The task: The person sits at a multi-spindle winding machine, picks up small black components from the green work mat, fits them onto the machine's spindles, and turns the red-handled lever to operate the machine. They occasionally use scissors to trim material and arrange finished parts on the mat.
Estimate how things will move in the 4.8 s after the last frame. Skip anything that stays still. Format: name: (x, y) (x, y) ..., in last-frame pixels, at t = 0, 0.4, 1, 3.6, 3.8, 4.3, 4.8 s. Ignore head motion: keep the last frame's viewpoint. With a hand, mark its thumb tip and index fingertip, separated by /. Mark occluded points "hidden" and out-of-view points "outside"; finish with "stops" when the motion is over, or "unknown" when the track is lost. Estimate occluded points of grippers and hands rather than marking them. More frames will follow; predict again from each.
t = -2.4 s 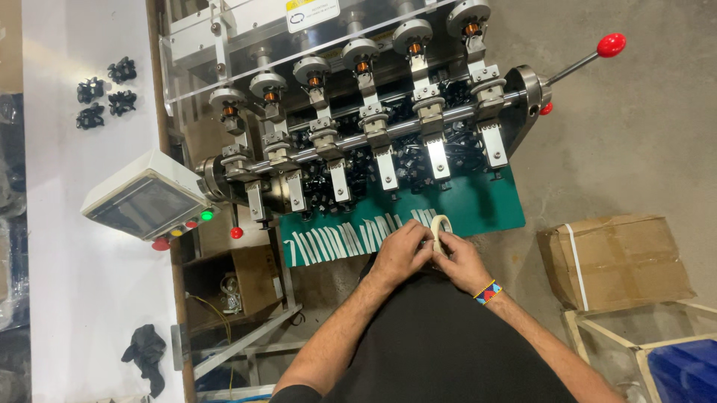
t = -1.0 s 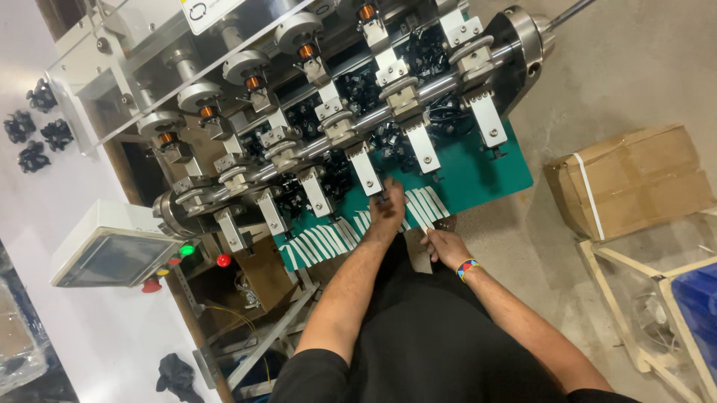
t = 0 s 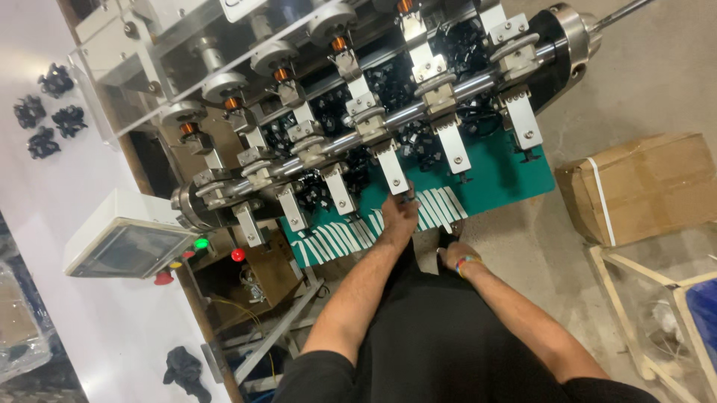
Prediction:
roll of masking tape: (406, 197) (377, 188) (330, 165) stops
rotating steel shaft with six spindle arms: (374, 132) (374, 132) (374, 132) (359, 127) (351, 132) stops
black bobbin wound with copper wire: (472, 1) (472, 1) (472, 1) (522, 148) (533, 148) stops
black bobbin wound with copper wire: (406, 6) (406, 6) (406, 6) (456, 172) (464, 171) stops
black bobbin wound with copper wire: (339, 44) (339, 44) (339, 44) (397, 192) (404, 192) stops
left hand: (418, 190)/(410, 174) (395, 241)/(389, 238) (435, 242)/(445, 209) (200, 238)/(227, 218) (246, 244)/(275, 233) (419, 235)/(417, 226) (411, 258)/(405, 257)
right hand: (424, 245)/(438, 260) (377, 219)/(366, 204) (437, 214)/(431, 225) outside/(579, 6) (565, 75)/(562, 93) (410, 240)/(411, 242) (402, 247)/(394, 249)

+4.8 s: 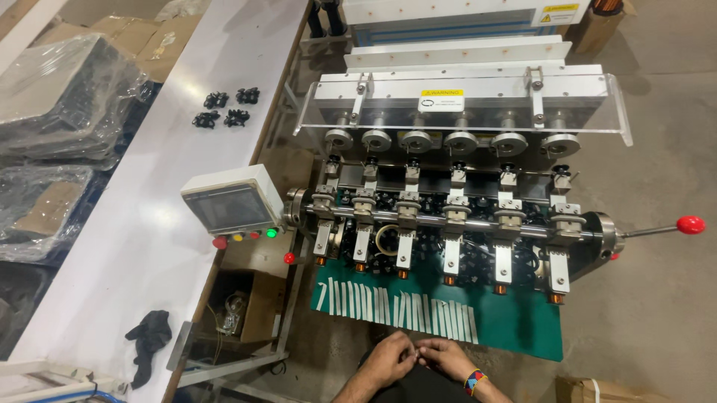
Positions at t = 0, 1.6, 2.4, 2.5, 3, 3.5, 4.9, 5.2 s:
black-handled scissors: hidden hidden hidden (517, 295) (528, 345) outside (681, 246) (679, 268)
left hand: (413, 359)/(408, 355) (341, 344)/(337, 355) (382, 373)/(377, 374) (387, 374)/(380, 373) (417, 358)/(412, 359) (527, 266)/(526, 278) (574, 200)/(568, 199) (582, 208)/(573, 208)
right hand: (414, 341)/(405, 340) (502, 303)/(515, 311) (507, 277)/(510, 249) (512, 291)/(516, 270) (536, 358)/(535, 335) outside/(697, 309) (693, 260)/(688, 236) (690, 276)/(674, 252)

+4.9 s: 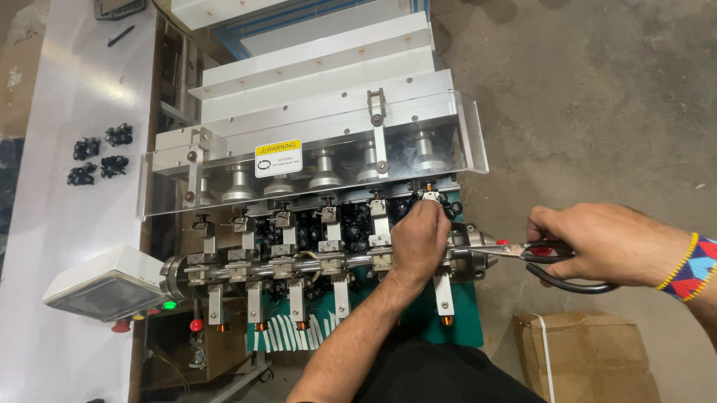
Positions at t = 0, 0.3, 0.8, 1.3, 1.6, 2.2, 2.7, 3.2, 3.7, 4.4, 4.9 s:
black-handled scissors: (536, 255) (532, 284) (407, 247) (467, 280) (444, 276) (360, 253) (400, 303) (319, 251) (337, 274) (278, 253) (291, 277)
left hand: (444, 212)/(438, 212) (457, 214)/(449, 214) (377, 221)/(369, 225) (390, 217)/(387, 215) (388, 220)/(386, 215) (320, 216)/(317, 218) (354, 222)/(351, 220) (285, 225)/(280, 229) (289, 228)/(288, 226) (244, 233)/(241, 236) (255, 234)/(254, 234)
right hand: (544, 272)/(543, 242) (538, 296)/(530, 264) (416, 264)/(415, 224) (474, 301)/(461, 261) (446, 296)/(441, 258) (371, 266)/(367, 236) (407, 322)/(395, 285) (325, 270)/(326, 233) (346, 291)/(342, 259) (284, 271)/(289, 238) (296, 294)/(295, 263)

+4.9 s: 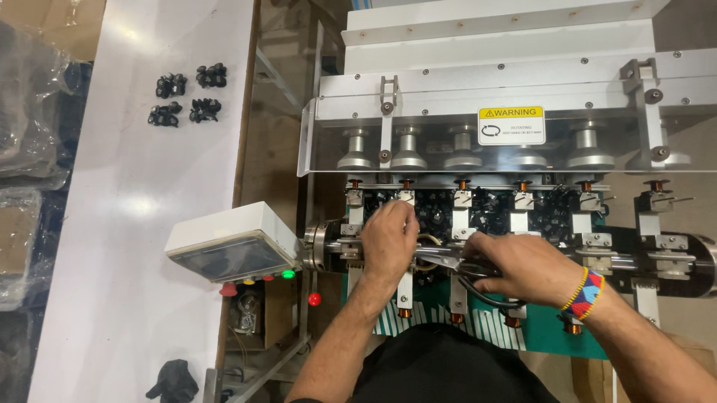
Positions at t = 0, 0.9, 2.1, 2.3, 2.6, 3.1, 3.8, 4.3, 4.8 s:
black-handled scissors: (466, 266) (384, 236) hidden hidden hidden hidden hidden hidden hidden
black bobbin wound with copper wire: (643, 334) (643, 334) (643, 334) (643, 334) (643, 334) (643, 334) (582, 400) (475, 352) (483, 359)
left hand: (412, 211)/(410, 210) (349, 198)/(344, 200) (487, 265)/(482, 254) (597, 348)/(622, 331) (613, 312)/(622, 304) (577, 311)/(576, 321) (558, 399)/(568, 372) (465, 347)/(468, 328) (473, 354)/(473, 328)
right hand: (476, 286)/(468, 251) (394, 251)/(395, 222) (547, 271)/(553, 251) (535, 293)/(542, 272) (545, 368)/(540, 354) (610, 342)/(601, 325) (553, 357)/(556, 388) (491, 379)/(485, 376) (471, 379)/(472, 386)

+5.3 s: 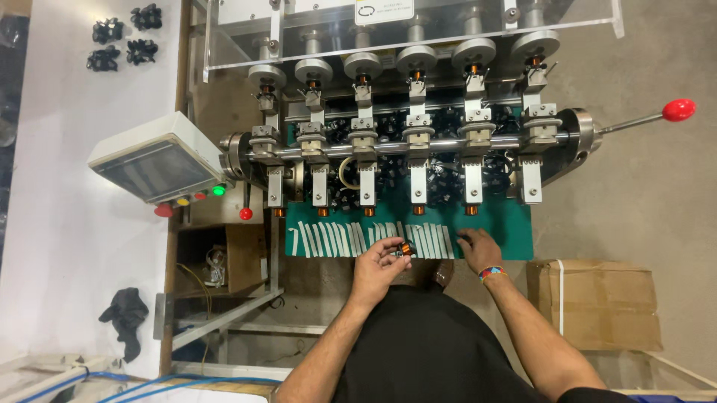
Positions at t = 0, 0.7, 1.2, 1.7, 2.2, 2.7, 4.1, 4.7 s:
black bobbin wound with copper wire: (404, 250) (416, 250) (387, 248) (380, 258) (404, 264) (490, 242) (495, 229) (495, 229)
black bobbin wound with copper wire: (472, 209) (472, 209) (472, 209) (472, 209) (472, 209) (472, 209) (377, 234) (411, 241)
strip of white tape: (448, 242) (429, 270) (396, 257) (387, 259) (441, 250) (486, 242) (497, 231) (497, 231)
left hand: (406, 259)/(401, 241) (419, 263)/(420, 230) (381, 253)/(388, 240) (376, 270)/(387, 235) (410, 260)/(411, 256) (456, 213)/(476, 187) (377, 243)/(383, 226) (406, 250)/(408, 233)
right hand: (449, 234)/(452, 224) (424, 253)/(423, 240) (410, 270)/(408, 266) (404, 255)/(402, 247) (414, 272)/(412, 255) (486, 241)/(486, 228) (401, 271)/(398, 276) (402, 269)/(400, 277)

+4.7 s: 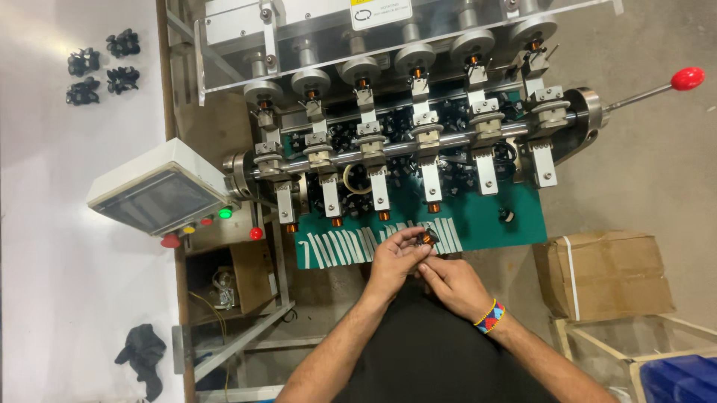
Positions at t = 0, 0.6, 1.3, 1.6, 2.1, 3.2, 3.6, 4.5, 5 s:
black bobbin wound with copper wire: (427, 238) (425, 266) (400, 241) (406, 258) (405, 257) (497, 223) stops
black bobbin wound with copper wire: (434, 208) (434, 208) (434, 208) (434, 208) (434, 208) (427, 208) (433, 254) (406, 269) (427, 239)
strip of white tape: (455, 234) (454, 237) (417, 254) (404, 260) (409, 259) (498, 225) stops
left hand: (422, 248)/(421, 231) (430, 274)/(421, 257) (408, 253)/(406, 232) (394, 257)/(404, 251) (403, 273)/(407, 227) (436, 242)/(442, 244) (414, 272)/(417, 249) (403, 277)/(407, 257) (425, 251)/(422, 232)
right hand: (423, 268)/(421, 276) (444, 230)/(443, 227) (428, 273)/(424, 277) (418, 258)/(415, 251) (413, 254)/(413, 249) (431, 206)/(418, 212) (435, 242)/(439, 267) (426, 253)/(425, 259) (440, 250)/(443, 255)

